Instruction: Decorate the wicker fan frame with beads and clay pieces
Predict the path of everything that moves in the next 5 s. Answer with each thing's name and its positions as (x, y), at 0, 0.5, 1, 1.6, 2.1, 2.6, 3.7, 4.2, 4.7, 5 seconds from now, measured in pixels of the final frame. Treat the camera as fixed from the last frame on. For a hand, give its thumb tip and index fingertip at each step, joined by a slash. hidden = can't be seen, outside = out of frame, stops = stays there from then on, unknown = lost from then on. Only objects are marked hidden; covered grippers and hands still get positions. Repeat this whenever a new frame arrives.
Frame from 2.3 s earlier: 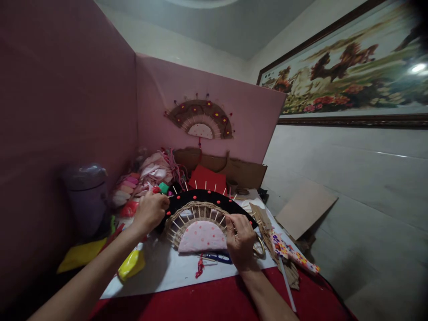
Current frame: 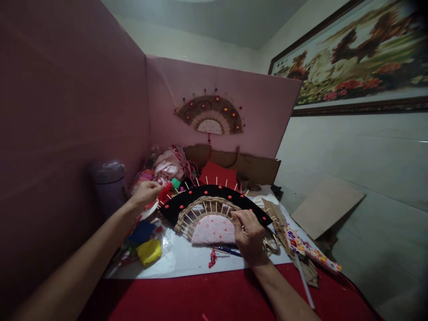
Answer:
left hand: (165, 187)/(160, 194) (126, 147)/(121, 145) (167, 173)/(168, 171) (178, 196)/(181, 200) (194, 157)/(186, 163) (235, 202)/(236, 210) (213, 188)/(212, 191) (226, 161)/(226, 166) (264, 215)/(254, 218) (208, 183)/(208, 185)

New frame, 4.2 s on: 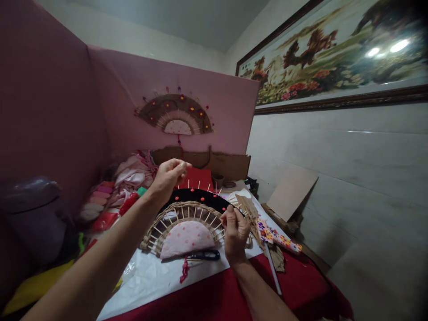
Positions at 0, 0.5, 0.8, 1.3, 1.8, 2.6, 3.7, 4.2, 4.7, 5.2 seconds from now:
left hand: (189, 165)/(191, 171) (223, 220)/(216, 224) (177, 190)/(178, 192) (180, 195)/(180, 198) (180, 165)/(174, 170) (169, 195)/(173, 196) (184, 176)/(182, 175) (193, 184)/(192, 186) (214, 184)/(213, 187) (227, 220)/(222, 226)

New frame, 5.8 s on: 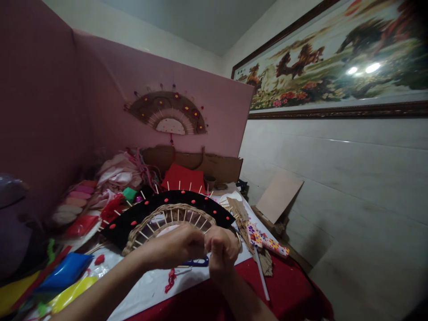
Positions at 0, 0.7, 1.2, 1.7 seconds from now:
left hand: (204, 253)/(197, 256) (226, 244)/(220, 264) (196, 194)/(200, 197) (197, 195)/(201, 198)

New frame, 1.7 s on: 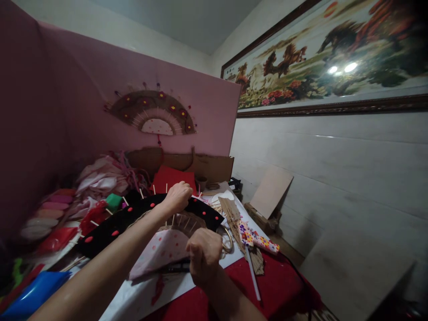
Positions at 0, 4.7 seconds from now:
right hand: (194, 245)/(188, 255) outside

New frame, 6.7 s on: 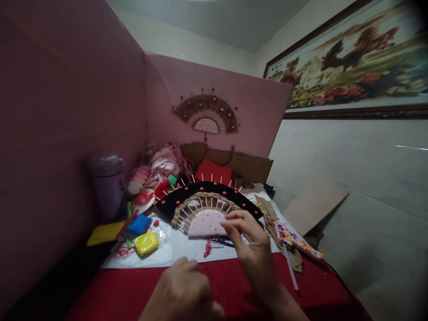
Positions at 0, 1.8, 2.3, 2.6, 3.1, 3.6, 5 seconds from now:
clear plastic bag of clay packets: (140, 176) (140, 176) (145, 170) (143, 171) (150, 146) (200, 170) (149, 171)
left hand: (219, 292)/(205, 307) (174, 192)/(180, 187) (161, 177)/(151, 175) (160, 178)/(146, 174) (153, 164)/(141, 151) (203, 198)/(201, 185) (170, 191)/(171, 187)
right hand: (227, 223)/(223, 229) (196, 239)/(194, 249) (194, 241)/(195, 252) (193, 240)/(196, 251) (190, 239)/(196, 251) (212, 210)/(206, 199) (190, 157)/(190, 160)

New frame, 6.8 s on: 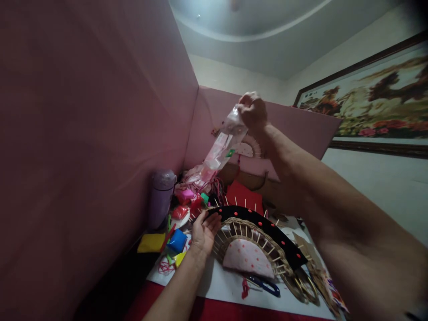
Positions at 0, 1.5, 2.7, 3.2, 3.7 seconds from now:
clear plastic bag of clay packets: (221, 150) (223, 145) (219, 226) (230, 218) (215, 220)
left hand: (206, 212)/(208, 213) (214, 216)/(215, 214) (212, 209)/(202, 200) (217, 211)/(217, 200) (206, 204)/(212, 198)
right hand: (235, 109)/(235, 111) (253, 100)/(251, 107) (260, 222)/(252, 228) unknown

